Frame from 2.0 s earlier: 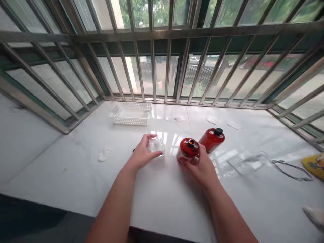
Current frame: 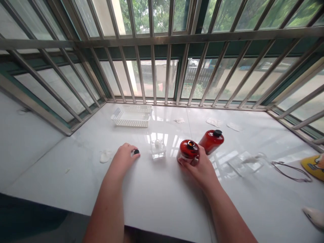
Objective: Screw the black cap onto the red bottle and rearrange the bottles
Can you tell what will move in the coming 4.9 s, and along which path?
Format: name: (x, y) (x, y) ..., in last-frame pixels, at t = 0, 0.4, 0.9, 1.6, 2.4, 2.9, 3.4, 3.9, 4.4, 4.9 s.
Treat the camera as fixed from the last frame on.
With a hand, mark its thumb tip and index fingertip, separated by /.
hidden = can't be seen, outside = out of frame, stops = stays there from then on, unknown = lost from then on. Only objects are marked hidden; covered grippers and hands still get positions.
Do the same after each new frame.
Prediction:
red bottle with white label: (188, 153) (180, 158) (178, 161) stops
black bottle cap: (136, 152) (155, 145) (172, 153) (179, 153) stops
left hand: (138, 153)/(138, 151) (158, 150)/(154, 143) (169, 158)/(177, 146) (181, 156)/(181, 151) (181, 160)/(183, 147) (182, 161)/(184, 148) (180, 160)/(183, 145) (176, 154)/(169, 138) (174, 151)/(165, 137) (175, 151)/(164, 135)
right hand: (181, 158)/(190, 145) (176, 168)/(180, 149) (175, 171)/(177, 150) stops

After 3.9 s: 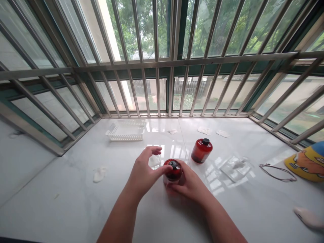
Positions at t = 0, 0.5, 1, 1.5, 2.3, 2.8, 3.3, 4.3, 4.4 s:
red bottle with white label: (173, 173) (173, 173) (173, 173) (165, 170) (176, 176) (208, 179) (217, 182) stops
black bottle cap: (174, 165) (174, 165) (174, 165) (166, 160) (176, 170) (213, 171) (223, 174) stops
red bottle with dark contents: (201, 151) (201, 151) (201, 151) (201, 151) (201, 151) (201, 151) (201, 151) (153, 160) (152, 160)
clear square bottle: (154, 161) (154, 161) (154, 161) (154, 161) (158, 163) (160, 163) (193, 179) (191, 181) (191, 181)
left hand: (169, 166)/(161, 150) (168, 162)/(158, 149) (168, 163)/(157, 148) (165, 164)/(159, 150) (171, 175)/(165, 151) (159, 171)/(156, 155) (193, 196)/(190, 168) (161, 166)/(153, 150) (158, 165)/(151, 150)
right hand: (172, 186)/(170, 163) (171, 185)/(170, 163) (171, 185)/(170, 163) (172, 181)/(171, 168) (173, 191)/(173, 168) (213, 191)/(205, 167) (241, 172)/(242, 157) (206, 155)/(206, 140) (228, 166)/(225, 151)

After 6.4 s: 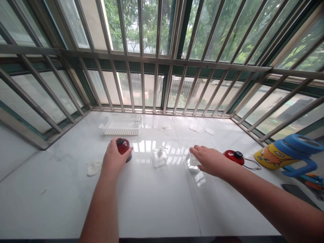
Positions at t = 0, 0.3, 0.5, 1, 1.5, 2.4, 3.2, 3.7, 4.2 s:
clear square pump bottle: (159, 157) (159, 157) (159, 157) (159, 157) (160, 156) (138, 143) (129, 142) (126, 142) (126, 142)
white wipe: (195, 128) (195, 128) (195, 128) (190, 128) (181, 140) (166, 182) (146, 172) (153, 149) (151, 143)
left hand: (131, 147)/(120, 139) (130, 147)/(120, 139) (131, 147)/(120, 139) (133, 144)/(117, 131) (163, 162)/(160, 147) (141, 149)/(127, 136) (134, 147)/(118, 135) (130, 147)/(114, 134) (130, 147)/(114, 134)
right hand: (202, 166)/(192, 155) (192, 144)/(194, 138) (192, 135)/(193, 132) (191, 128)/(193, 125) (185, 145)/(181, 139) (169, 204)/(167, 183) (149, 187)/(147, 175) (156, 164)/(151, 154) (154, 153)/(148, 145)

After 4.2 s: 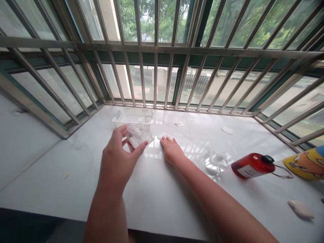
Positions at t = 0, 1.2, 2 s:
clear square pump bottle: (140, 136) (151, 138) (181, 157)
white wipe: (162, 138) (110, 186) (110, 186)
left hand: (144, 141)/(128, 127) (156, 145)/(144, 130) (176, 164)/(179, 146)

